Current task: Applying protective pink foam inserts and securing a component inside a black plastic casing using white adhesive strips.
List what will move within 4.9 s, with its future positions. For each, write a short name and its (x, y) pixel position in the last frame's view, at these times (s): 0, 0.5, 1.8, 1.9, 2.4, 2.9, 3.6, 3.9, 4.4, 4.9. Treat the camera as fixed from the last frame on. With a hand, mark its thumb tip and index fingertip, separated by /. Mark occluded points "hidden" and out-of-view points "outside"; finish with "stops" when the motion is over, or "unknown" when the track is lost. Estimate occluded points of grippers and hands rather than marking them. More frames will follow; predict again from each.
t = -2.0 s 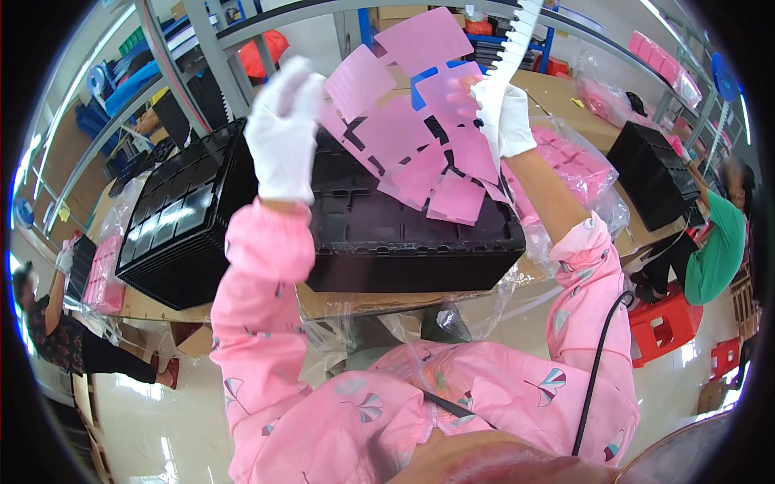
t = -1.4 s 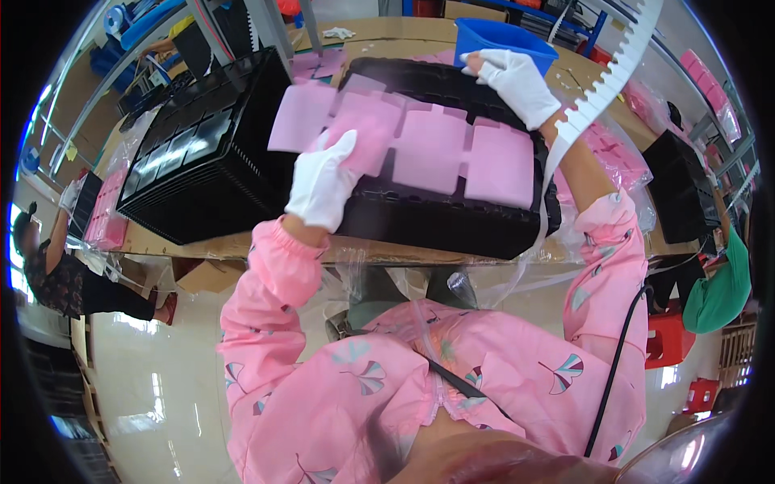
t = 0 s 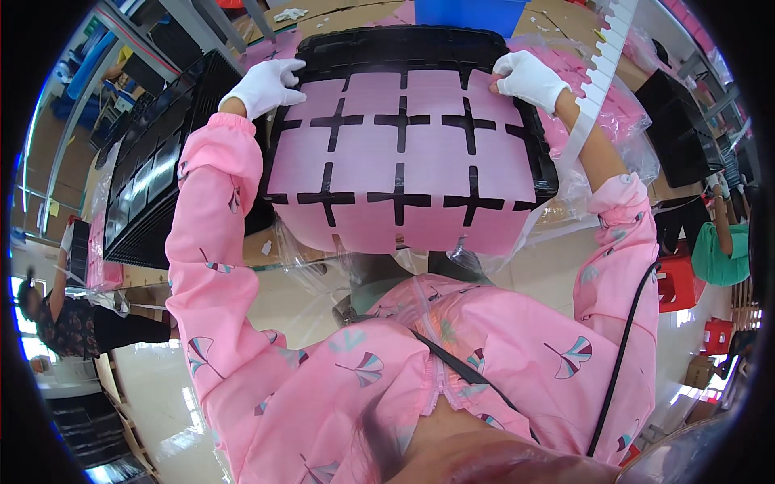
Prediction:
pink foam insert sheet with cross cutouts: (401, 161) (419, 136) (418, 105) (418, 105) (422, 107) (415, 100) stops
left hand: (299, 97)/(300, 67) (293, 56)/(296, 55) (320, 47)/(316, 27) (319, 45)/(314, 25) (327, 46)/(318, 24) (297, 42)/(296, 21) (370, 72)/(348, 48) (368, 75)/(344, 49) (368, 81)/(340, 61) (363, 78)/(341, 51)
right hand: (494, 88)/(497, 82) (503, 40)/(504, 38) (498, 46)/(490, 30) (497, 46)/(491, 30) (499, 50)/(498, 32) (520, 63)/(521, 45) (474, 71)/(483, 59) (471, 73)/(484, 59) (468, 79)/(484, 65) (480, 78)/(495, 59)

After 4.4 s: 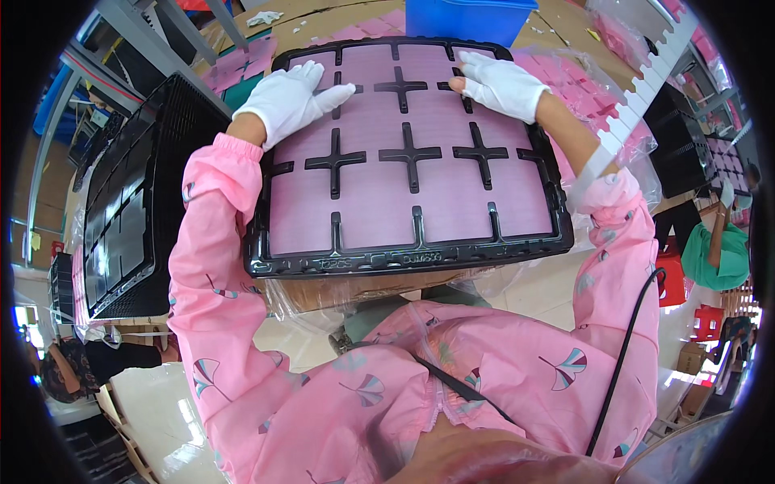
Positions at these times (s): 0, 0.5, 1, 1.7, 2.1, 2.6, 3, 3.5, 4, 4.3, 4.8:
left hand: (345, 93)/(314, 71) (340, 89)/(314, 59) (338, 83)/(336, 54) (337, 286)/(303, 195) (329, 289)/(297, 205) (341, 268)/(306, 185) (313, 150)/(304, 108) (347, 85)/(324, 59) (314, 90)/(333, 75) (318, 242)/(310, 198) (335, 293)/(290, 225)
right hand: (453, 85)/(469, 69) (465, 83)/(480, 61) (448, 62)/(459, 47) (527, 244)/(520, 202) (533, 242)/(525, 206) (520, 235)/(511, 197) (512, 128)/(505, 105) (458, 70)/(464, 54) (461, 65)/(474, 53) (522, 198)/(510, 166) (530, 250)/(529, 212)

